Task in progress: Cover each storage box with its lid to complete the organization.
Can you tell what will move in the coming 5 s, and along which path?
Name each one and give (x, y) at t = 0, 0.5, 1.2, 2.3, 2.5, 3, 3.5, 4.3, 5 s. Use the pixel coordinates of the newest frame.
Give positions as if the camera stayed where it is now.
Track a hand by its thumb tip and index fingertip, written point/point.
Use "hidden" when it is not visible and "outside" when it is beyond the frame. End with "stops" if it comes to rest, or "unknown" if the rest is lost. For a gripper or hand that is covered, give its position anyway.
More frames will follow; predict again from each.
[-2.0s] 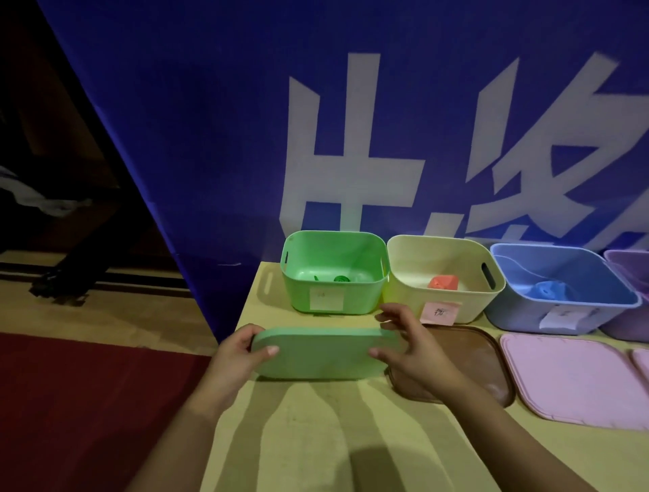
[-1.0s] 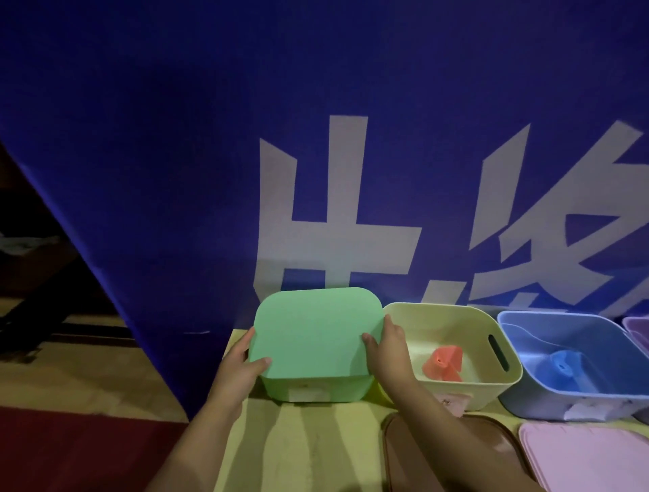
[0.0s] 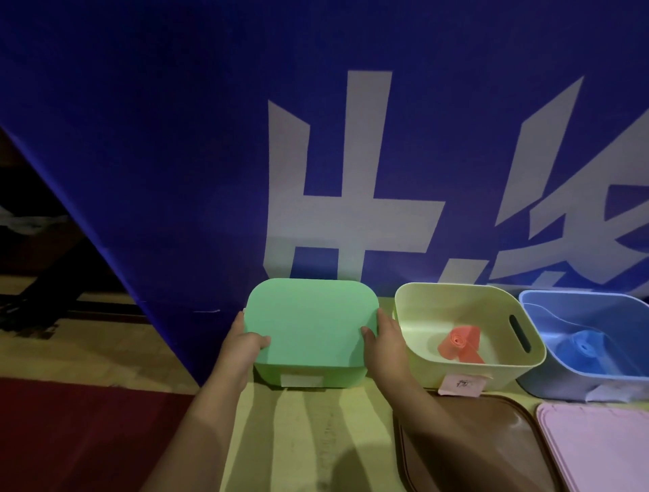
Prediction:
brown lid: (479, 446) (479, 446) (479, 446) (530, 448) (526, 447) (495, 308) (460, 319) (454, 326) (451, 326)
left hand: (267, 342)/(262, 312) (266, 334)/(249, 310) (378, 456)/(379, 443) (483, 466)/(481, 455) (483, 417)/(469, 400) (427, 297)/(401, 292) (419, 348)/(409, 337) (419, 349)/(395, 325) (423, 340)/(407, 328)
right hand: (366, 325)/(376, 307) (364, 321)/(378, 303) outside/(512, 475) (606, 471)/(600, 436) (612, 456)/(613, 411) (586, 330)/(574, 319) (531, 326)/(523, 325) (520, 352)/(517, 337) (489, 340)/(485, 297)

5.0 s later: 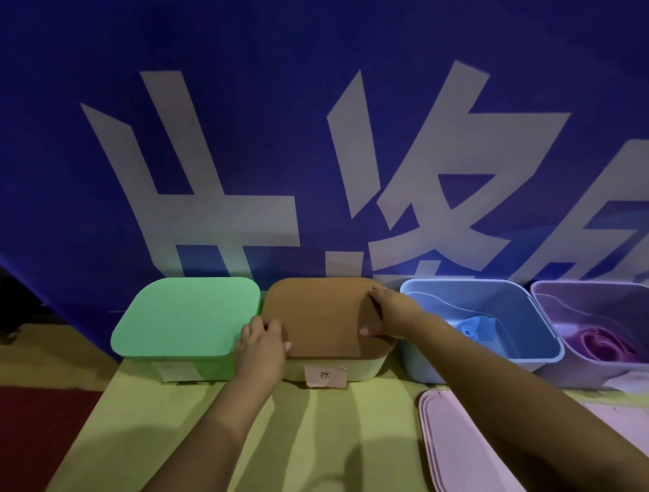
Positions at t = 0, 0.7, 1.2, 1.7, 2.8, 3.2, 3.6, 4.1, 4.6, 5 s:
pink lid: (477, 446) (477, 446) (508, 451) (541, 443) (479, 307) (470, 315) (469, 319) (461, 323) (466, 320) (466, 321)
left hand: (287, 333)/(278, 322) (421, 480)/(408, 454) (474, 489)/(478, 458) (517, 463)/(548, 463) (426, 341)/(400, 329) (417, 340)/(415, 334) (418, 342)/(405, 326) (419, 354)/(401, 336) (419, 348)/(405, 337) (554, 418)/(540, 405)
right hand: (358, 330)/(366, 288) (566, 478)/(568, 444) outside/(583, 478) outside (556, 289)/(549, 281) (529, 297)/(527, 282) (524, 306)/(524, 292) (510, 317)/(508, 293) (528, 318)/(525, 294) outside

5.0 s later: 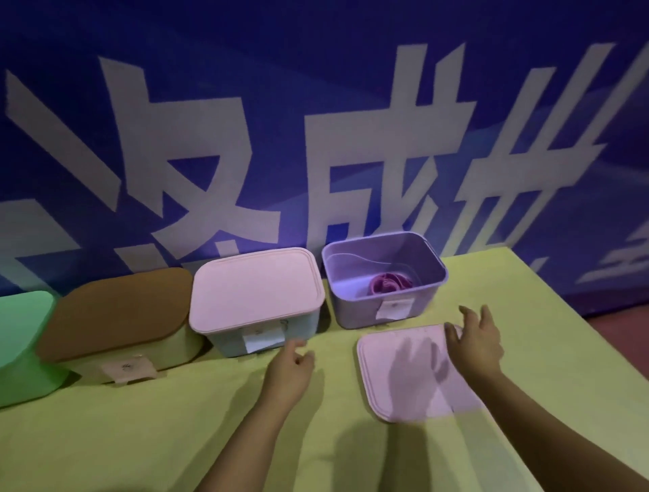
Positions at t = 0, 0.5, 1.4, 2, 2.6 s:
pink lid: (421, 372) (412, 369) (377, 269) (369, 277) (366, 271)
left hand: (308, 352)/(306, 345) (374, 388)/(383, 358) (357, 237)/(361, 248) (348, 298)/(342, 291) (354, 290)/(344, 288)
right hand: (450, 327)/(464, 312) (497, 358)/(493, 346) (462, 268)/(464, 250) (437, 266)/(439, 257) (432, 266)/(431, 261)

